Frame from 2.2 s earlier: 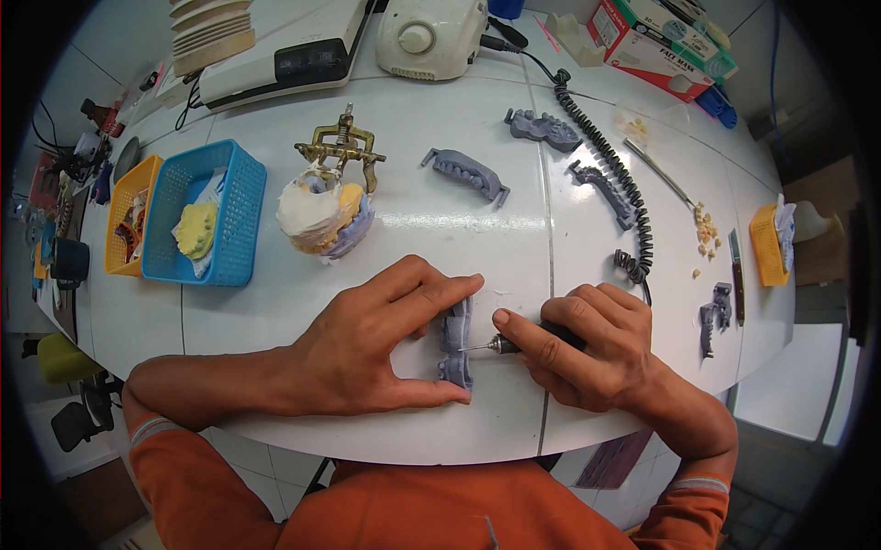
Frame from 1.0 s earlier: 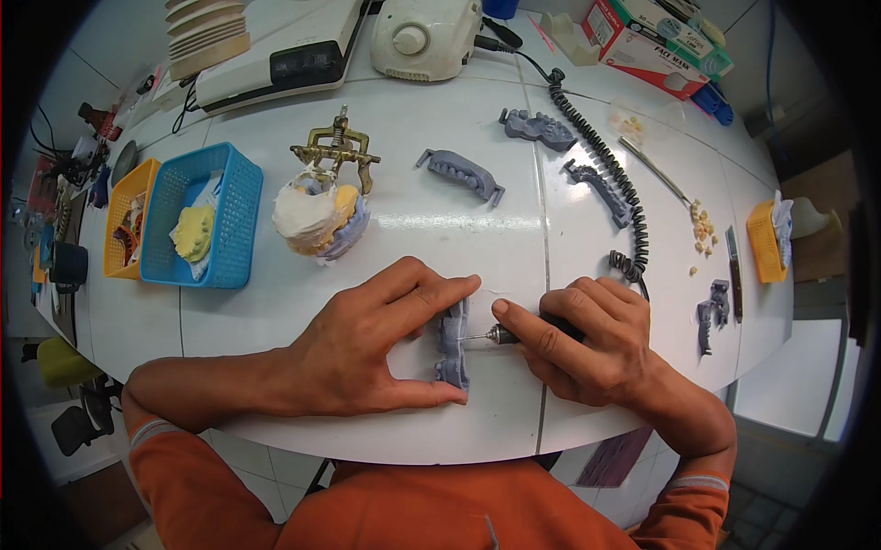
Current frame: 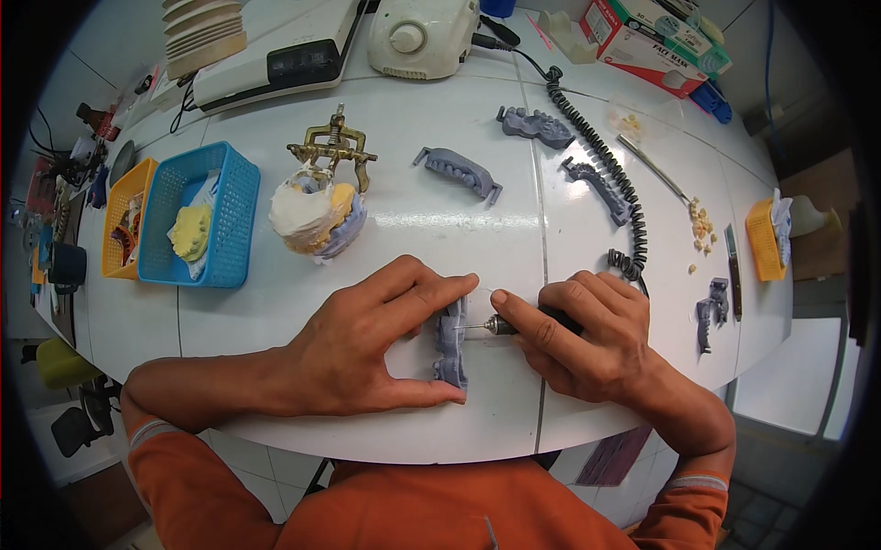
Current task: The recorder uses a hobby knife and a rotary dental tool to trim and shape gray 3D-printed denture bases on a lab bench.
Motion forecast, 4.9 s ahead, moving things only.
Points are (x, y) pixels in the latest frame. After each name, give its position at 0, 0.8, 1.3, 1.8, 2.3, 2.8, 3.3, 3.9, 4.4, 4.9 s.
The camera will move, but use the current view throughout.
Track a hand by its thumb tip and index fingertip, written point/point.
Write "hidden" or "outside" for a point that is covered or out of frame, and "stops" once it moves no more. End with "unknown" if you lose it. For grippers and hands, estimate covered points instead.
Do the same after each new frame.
black corded rotary handpiece: (551, 320) (552, 316) (549, 328) stops
right hand: (524, 328)/(500, 296) (528, 323)/(502, 289) (525, 332)/(498, 299) (525, 338)/(495, 307) (530, 336)/(496, 304) (529, 342)/(499, 313) (529, 340)/(501, 306) (534, 352)/(497, 317) (529, 349)/(495, 313) (527, 343)/(494, 308)

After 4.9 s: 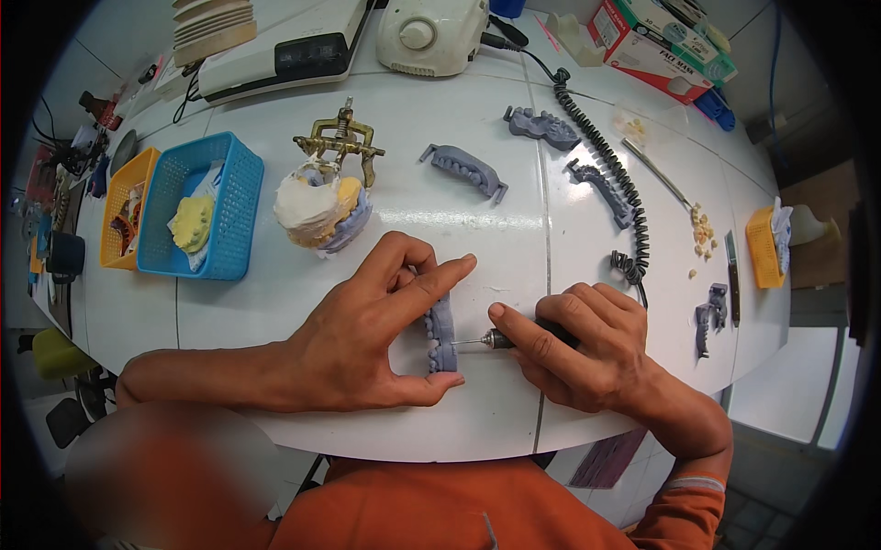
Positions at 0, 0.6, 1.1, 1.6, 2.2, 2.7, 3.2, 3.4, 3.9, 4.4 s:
gray 3D-printed dental model: (442, 326) (442, 326) (443, 325) (441, 326) (442, 326) (441, 326) (441, 324) (440, 322) (433, 317) (423, 317)
black corded rotary handpiece: (549, 333) (549, 334) (549, 334) (549, 334) (549, 331) (548, 333) (551, 329) (551, 327) (524, 330) (513, 336)
left hand: (441, 381)/(474, 263) (442, 379)/(476, 262) (440, 379)/(477, 260) (442, 384)/(477, 265) (440, 378)/(477, 263) (444, 389)/(476, 266) (441, 382)/(476, 259) (443, 379)/(460, 258) (428, 381)/(456, 266) (416, 385)/(444, 249)
right hand: (528, 343)/(497, 307) (530, 347)/(497, 312) (530, 346)/(499, 310) (531, 349)/(499, 313) (527, 344)/(498, 311) (524, 343)/(498, 312) (527, 343)/(502, 307) (533, 342)/(503, 301) (510, 345)/(502, 310) (504, 352)/(509, 313)

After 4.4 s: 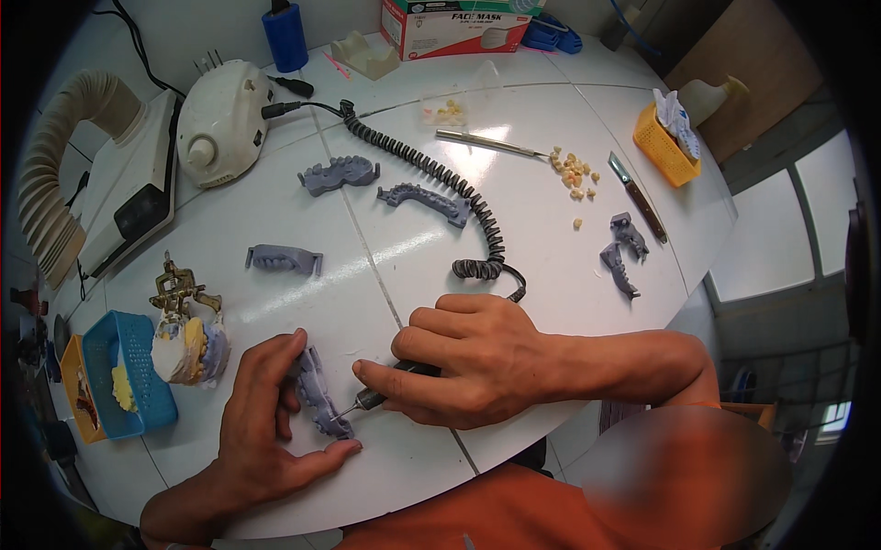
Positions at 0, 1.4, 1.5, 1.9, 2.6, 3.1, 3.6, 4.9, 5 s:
gray 3D-printed dental model: (317, 395) (322, 384) (321, 385) (322, 384) (321, 384) (321, 384) (321, 384) (336, 380) (331, 382)
black corded rotary handpiece: (413, 373) (439, 310) stops
gray 3D-printed dental model: (425, 198) (432, 208) (435, 211) (443, 227) (433, 220) (432, 228) stops
right hand: (397, 398)/(378, 366) (461, 213)/(462, 195) (465, 217)/(466, 204) (471, 219)/(473, 206) (466, 233)/(467, 207) (465, 221)/(472, 211) (467, 214)/(471, 213) (460, 264)/(458, 247) (448, 296)/(442, 275)

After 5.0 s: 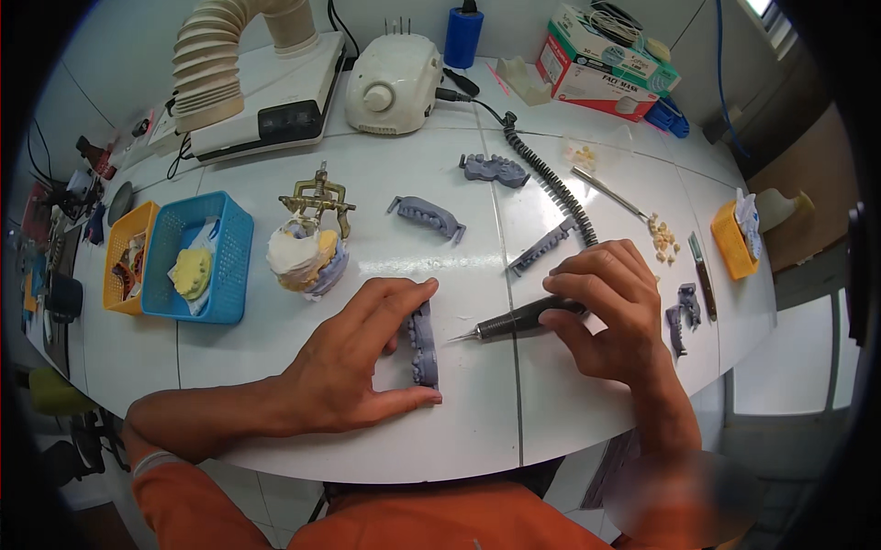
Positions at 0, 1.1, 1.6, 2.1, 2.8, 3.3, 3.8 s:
black corded rotary handpiece: (530, 316) (523, 345) (522, 345) (524, 345) (525, 346) (526, 346) hidden
right hand: (550, 302)/(556, 281) (489, 360)/(472, 320) (489, 359)/(472, 321) (489, 360)/(475, 323) stops

